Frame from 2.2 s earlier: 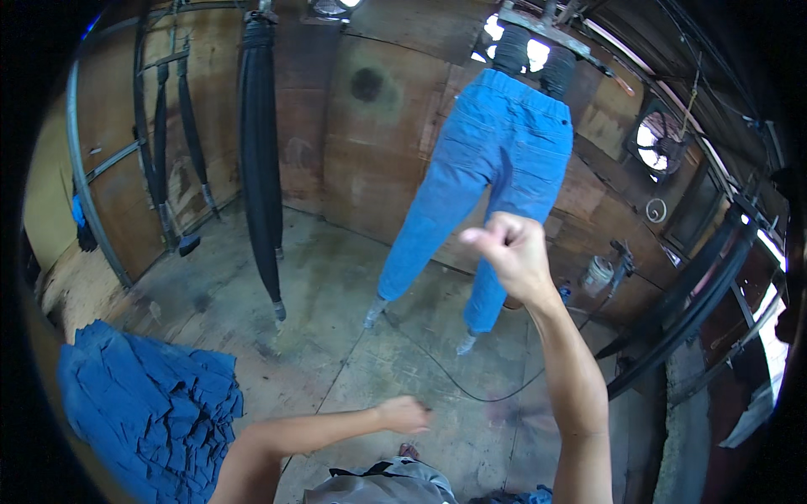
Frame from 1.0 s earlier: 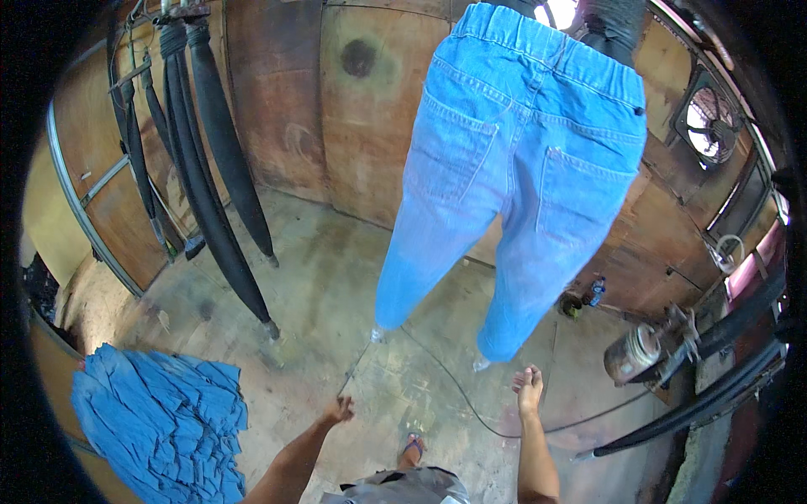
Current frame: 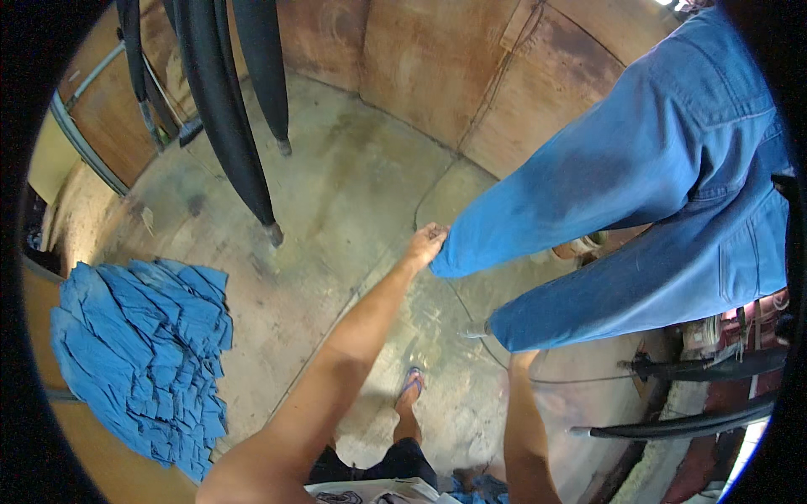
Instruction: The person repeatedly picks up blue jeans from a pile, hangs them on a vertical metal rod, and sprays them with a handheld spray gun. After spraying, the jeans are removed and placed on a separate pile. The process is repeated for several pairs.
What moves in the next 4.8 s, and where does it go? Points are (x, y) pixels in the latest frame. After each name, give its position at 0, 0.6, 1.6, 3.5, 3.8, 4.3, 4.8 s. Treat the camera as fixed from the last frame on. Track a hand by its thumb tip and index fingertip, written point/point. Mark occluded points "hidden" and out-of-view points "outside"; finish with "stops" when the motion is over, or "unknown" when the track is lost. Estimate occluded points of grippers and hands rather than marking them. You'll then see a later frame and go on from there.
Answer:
blue jeans: (656, 208) (576, 215) (299, 373) (95, 361) hidden hidden hidden
left hand: (447, 228)/(440, 232) (447, 242)/(444, 252) (263, 448)/(260, 450) (277, 502)/outside (200, 430)/(201, 434) (258, 384)/(258, 384) (398, 499)/(395, 493)
right hand: (526, 328)/(524, 322) (549, 331)/(549, 331) (402, 393)/(411, 407) (419, 433)/(424, 433) (424, 469)/(422, 465) outside outside

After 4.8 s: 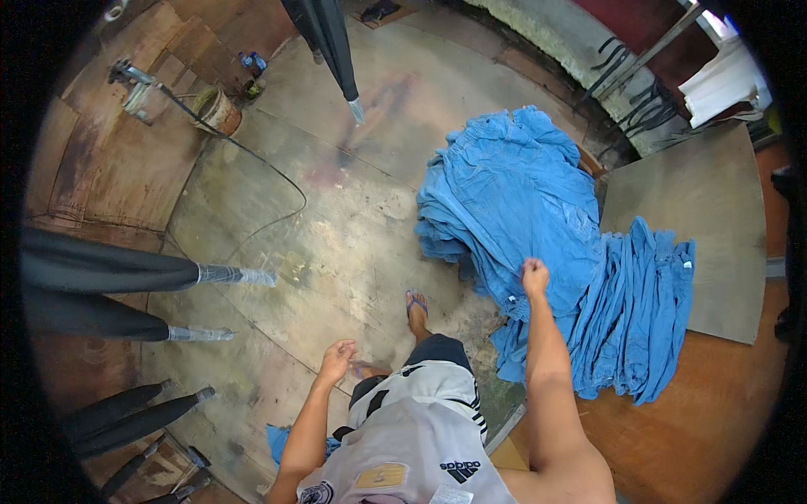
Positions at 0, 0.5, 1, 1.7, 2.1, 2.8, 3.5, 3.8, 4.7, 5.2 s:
blue jeans: (530, 220) (523, 202) (411, 325) (243, 394) (247, 370) (242, 278) (290, 269) (271, 298) (188, 310) (84, 220)
left hand: (351, 347)/(352, 345) (320, 389)/(320, 393) (336, 328)/(350, 338) (243, 350)/(237, 347) (296, 370)/(292, 359) (254, 319)/(258, 319) (273, 250)/(278, 254) (263, 324)/(267, 323) (169, 317)/(173, 317) (37, 257)/(42, 263)
right hand: (524, 262)/(525, 264) (507, 233)/(513, 232) (350, 400)/(366, 387) (272, 357)/(281, 342) (294, 327)/(294, 310) (267, 226)/(266, 226) (291, 200)/(294, 202) (266, 244)/(266, 244) (198, 240)/(203, 242) (47, 159)/(54, 160)

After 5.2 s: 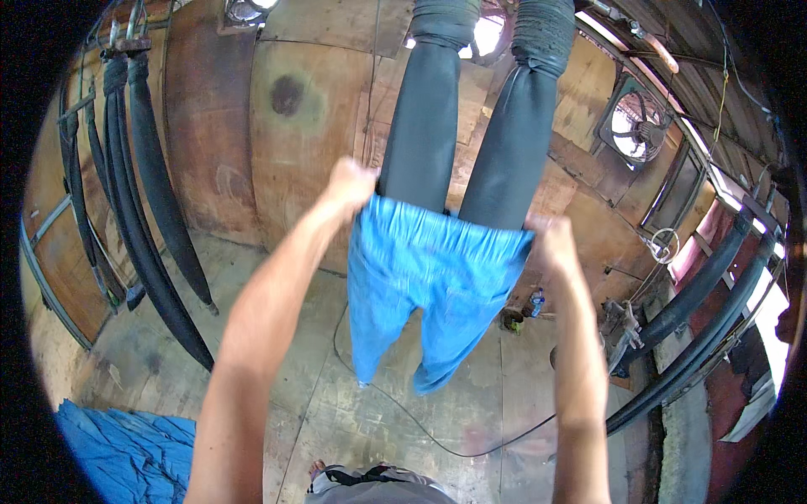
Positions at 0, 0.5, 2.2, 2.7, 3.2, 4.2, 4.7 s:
blue jeans: (429, 277) (433, 196) (438, 180) (433, 178) (431, 189) (430, 202) (500, 238)
left hand: (376, 173)/(370, 191) (402, 52)/(394, 66) unknown
right hand: (525, 215)/(520, 230) (678, 55)/(638, 48) (439, 57)/(481, 68) (438, 50)/(468, 67) (450, 35)/(462, 60) (519, 60)/(517, 67) (643, 318)/(665, 325)

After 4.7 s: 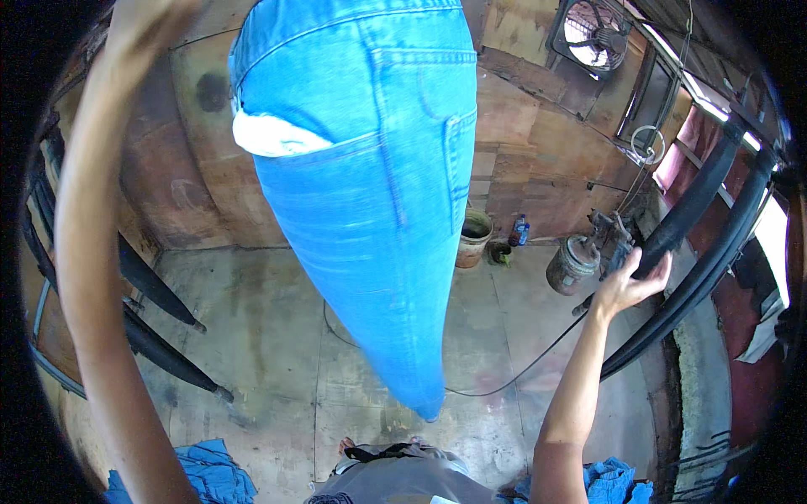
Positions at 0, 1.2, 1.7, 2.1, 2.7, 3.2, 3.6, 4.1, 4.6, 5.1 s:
blue jeans: (372, 176) (294, 177) (313, 195) (318, 204) (292, 222) (287, 217) (306, 216) (301, 223) (291, 241) (288, 251)
spray gun with canister: (586, 258) (575, 307) (422, 453) (407, 434) (434, 403) (451, 386) (437, 440) (349, 409) (348, 429) (355, 429)
left hand: (244, 2)/outside (344, 58)/(313, 44) (363, 43)/(354, 39) (369, 46)/(353, 46) (338, 57)/(302, 41) (298, 68)/(268, 55) (304, 63)/(280, 51) outside (275, 7)/outside outside
right hand: (632, 242)/(661, 248) (620, 276)/(600, 291) (440, 430)/(431, 434) (405, 418)/(428, 402) (434, 391)/(450, 367) (471, 416)/(487, 364) (427, 413)/(438, 401) (345, 445)/(381, 385) (333, 415)/(351, 396) (348, 424)/(365, 403)

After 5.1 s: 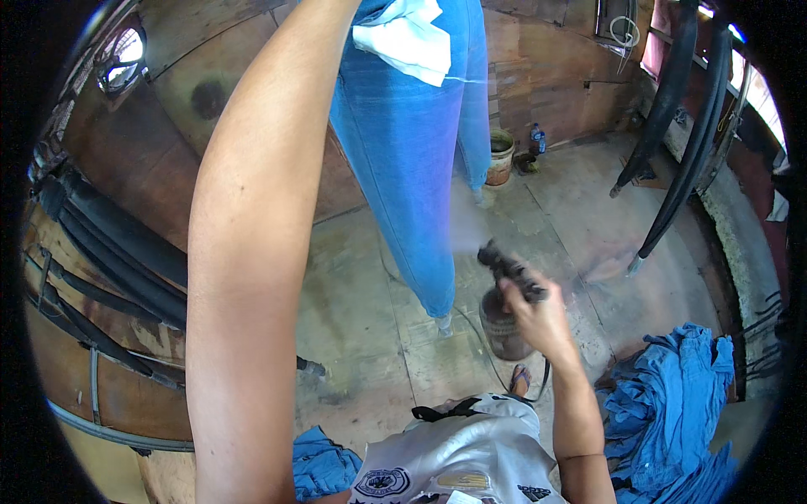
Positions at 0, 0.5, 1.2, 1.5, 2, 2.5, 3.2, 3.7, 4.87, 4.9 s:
blue jeans: (410, 132) (415, 140) (408, 98) (433, 108) (414, 90) (421, 82) (421, 84) (419, 93) (425, 111) (426, 111)
spray gun with canister: (508, 296) (537, 247) (549, 329) (591, 302) (630, 180) (619, 224) (585, 237) (580, 185) (570, 210) (563, 217)
right hand: (506, 286)/(510, 263) (536, 279)/(544, 233) (549, 323)/(550, 299) (592, 291)/(593, 264) (640, 176)/(637, 145) (619, 193)/(608, 188) (583, 209)/(578, 181) (580, 173)/(578, 147) (580, 225)/(578, 176) (569, 230)/(568, 184)

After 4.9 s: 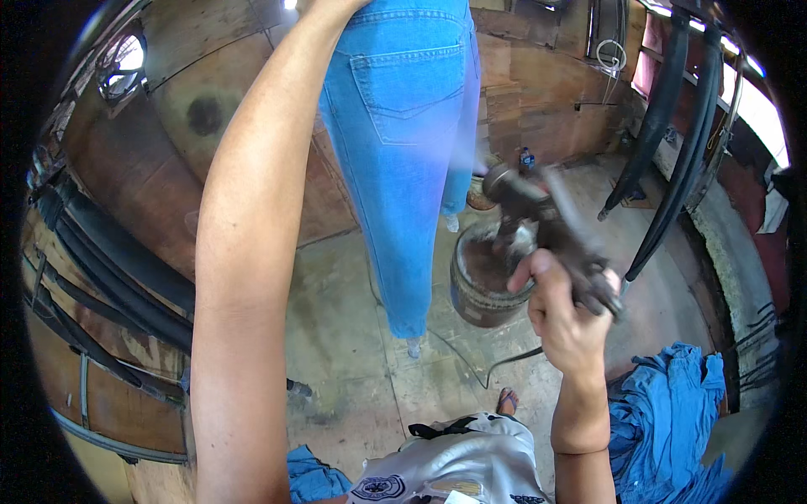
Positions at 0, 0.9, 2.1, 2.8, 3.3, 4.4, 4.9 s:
blue jeans: (403, 139) (390, 114) hidden (390, 121) stops
spray gun with canister: (523, 246) (492, 257) (614, 261) (615, 153) (595, 152) (596, 142) (596, 142)
right hand: (528, 260)/(531, 213) (497, 245)/(487, 235) (614, 256)/(611, 235) (621, 142)/(609, 132) (599, 138)/(592, 139) (542, 447)/(547, 450) (521, 271)/(517, 273)

